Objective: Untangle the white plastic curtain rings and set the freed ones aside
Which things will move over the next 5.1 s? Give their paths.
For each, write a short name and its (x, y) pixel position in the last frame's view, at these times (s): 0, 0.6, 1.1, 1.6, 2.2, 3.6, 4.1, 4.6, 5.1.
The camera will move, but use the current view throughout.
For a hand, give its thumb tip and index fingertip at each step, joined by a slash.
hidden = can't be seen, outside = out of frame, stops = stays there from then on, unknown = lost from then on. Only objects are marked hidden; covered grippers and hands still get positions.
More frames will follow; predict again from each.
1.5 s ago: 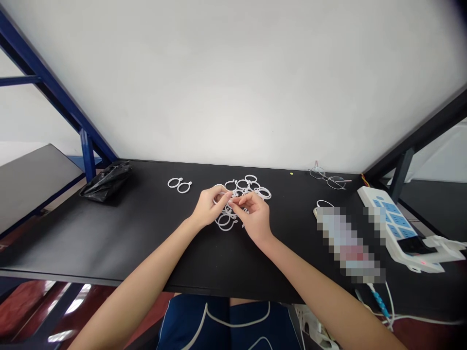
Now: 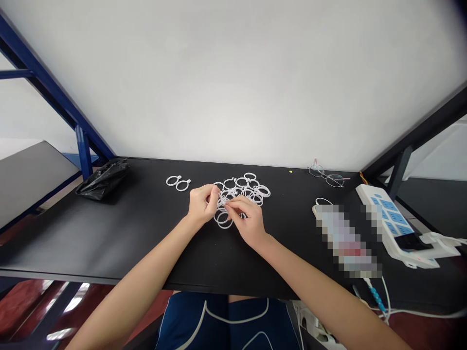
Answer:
white plastic curtain ring: (220, 201) (220, 201) (221, 200) (223, 192) (226, 190) (190, 182) (184, 180) stops
left hand: (216, 187)/(219, 199) (216, 186)/(219, 201) (221, 191)/(220, 203) (228, 193)/(224, 186) (229, 187)/(225, 196) (195, 179)/(193, 180) (181, 175)/(185, 177) (187, 177)/(187, 177) (192, 180)/(192, 180)
right hand: (227, 208)/(222, 209) (227, 207)/(223, 210) (225, 207)/(224, 208) (234, 200)/(232, 200) (236, 198)/(235, 197) (233, 201)/(231, 202) (224, 214)/(223, 212) (228, 210)/(224, 207) (229, 209)/(223, 203)

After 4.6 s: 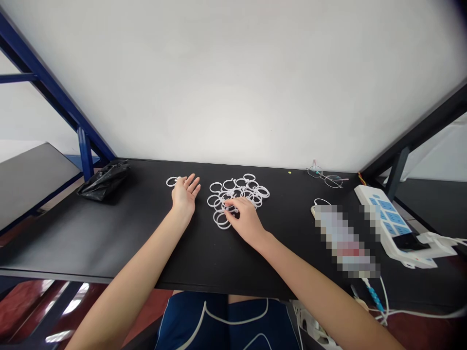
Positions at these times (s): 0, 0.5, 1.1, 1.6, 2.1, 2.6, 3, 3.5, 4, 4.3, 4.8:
white plastic curtain ring: (229, 205) (229, 204) (230, 201) (227, 196) (228, 194) (228, 189) (228, 190) (227, 189) (228, 189) (229, 191) (229, 194)
left hand: (187, 178)/(187, 178) (192, 181)/(191, 180) (195, 181)/(190, 185) (228, 194)/(233, 191) (236, 195)/(235, 196) (227, 185)/(228, 187) (227, 184)/(228, 186) (231, 191)/(232, 182) (233, 196)/(235, 183) (233, 197)/(237, 187) (233, 200)/(235, 193)
right hand: (227, 210)/(223, 207) (229, 209)/(222, 204) (227, 206)/(225, 202) (234, 201)/(227, 200) (238, 198)/(232, 196) (236, 197)/(236, 190) (236, 197)/(235, 195) (236, 197)/(236, 196) (236, 197)/(236, 196) (240, 195)/(237, 205) (239, 199)/(238, 214)

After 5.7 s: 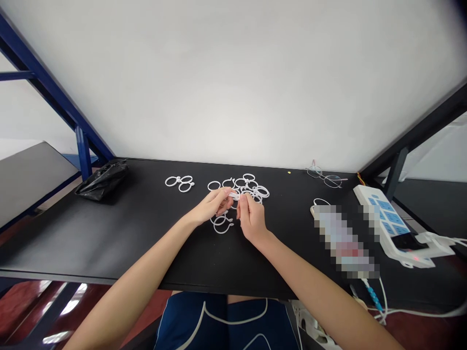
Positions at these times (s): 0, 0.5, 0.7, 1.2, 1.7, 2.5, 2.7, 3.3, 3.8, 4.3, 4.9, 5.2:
white plastic curtain ring: (233, 195) (233, 196) (233, 196) (233, 196) (233, 195) (193, 179) (193, 180) (181, 180) stops
left hand: (233, 188)/(237, 198) (233, 188)/(232, 201) (233, 188)/(231, 201) (233, 189)/(230, 202) (234, 189)/(237, 199) (201, 181)/(198, 180) (201, 181)/(196, 181) (196, 181)/(193, 178) (195, 178)/(191, 170) (220, 194)/(224, 190) (224, 193)/(228, 192) (226, 195)/(228, 196)
right hand: (242, 198)/(240, 212) (241, 198)/(241, 211) (240, 198)/(241, 211) (240, 199)/(241, 213) (240, 198)/(240, 213) (235, 199)/(234, 211) (234, 200)/(234, 212) (232, 201)/(233, 212) stops

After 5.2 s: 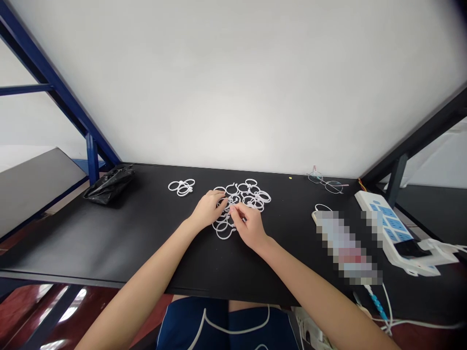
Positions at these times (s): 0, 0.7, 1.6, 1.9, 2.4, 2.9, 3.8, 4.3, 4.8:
white plastic curtain ring: (220, 192) (219, 190) (222, 193) (224, 192) (226, 194) (228, 197) stops
left hand: (228, 200)/(230, 201) (222, 196)/(227, 191) (228, 192)/(229, 192) (230, 192)/(230, 191) (232, 195)/(231, 191) (233, 198)/(232, 197) (234, 201)/(235, 199) stops
right hand: (232, 209)/(234, 220) (231, 209)/(232, 221) (232, 209)/(233, 221) (231, 209)/(232, 220) (232, 209)/(233, 220) (232, 209)/(232, 220) (233, 206)/(233, 199) (234, 205)/(232, 198) (235, 204)/(237, 205)

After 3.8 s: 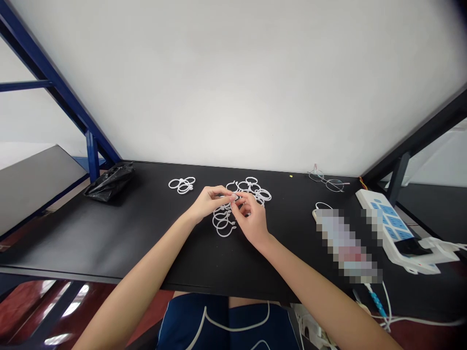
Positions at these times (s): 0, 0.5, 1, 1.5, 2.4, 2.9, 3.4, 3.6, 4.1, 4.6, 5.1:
left hand: (235, 199)/(236, 197) (235, 200)/(236, 197) (234, 203)/(236, 197) (233, 201)/(232, 197) (230, 187)/(232, 200) (231, 188)/(230, 201) (231, 188)/(229, 201) (233, 192)/(230, 203) (232, 196)/(231, 206) stops
right hand: (233, 204)/(234, 196) (234, 203)/(233, 196) (236, 202)/(237, 203) (238, 200)/(239, 200) (232, 203)/(233, 205) (233, 203)/(235, 211) (232, 204)/(235, 212) (234, 205)/(237, 215) stops

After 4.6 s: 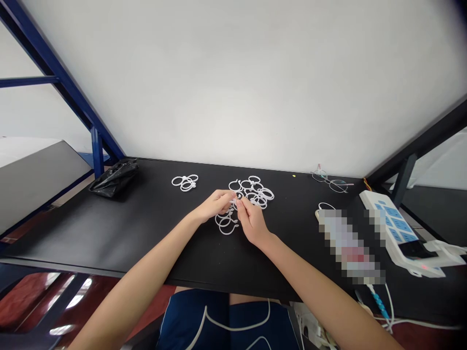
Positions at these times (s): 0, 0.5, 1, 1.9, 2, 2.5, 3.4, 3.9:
white plastic curtain ring: (233, 201) (234, 201) (233, 202) (231, 200) (229, 196) (206, 180) (197, 180) (188, 185)
left hand: (237, 193)/(232, 204) (237, 194)/(231, 204) (237, 194)/(232, 205) (235, 191)/(233, 205) (233, 184)/(234, 200) (205, 174)/(206, 176) (199, 177)/(199, 173) (192, 177)/(193, 175)

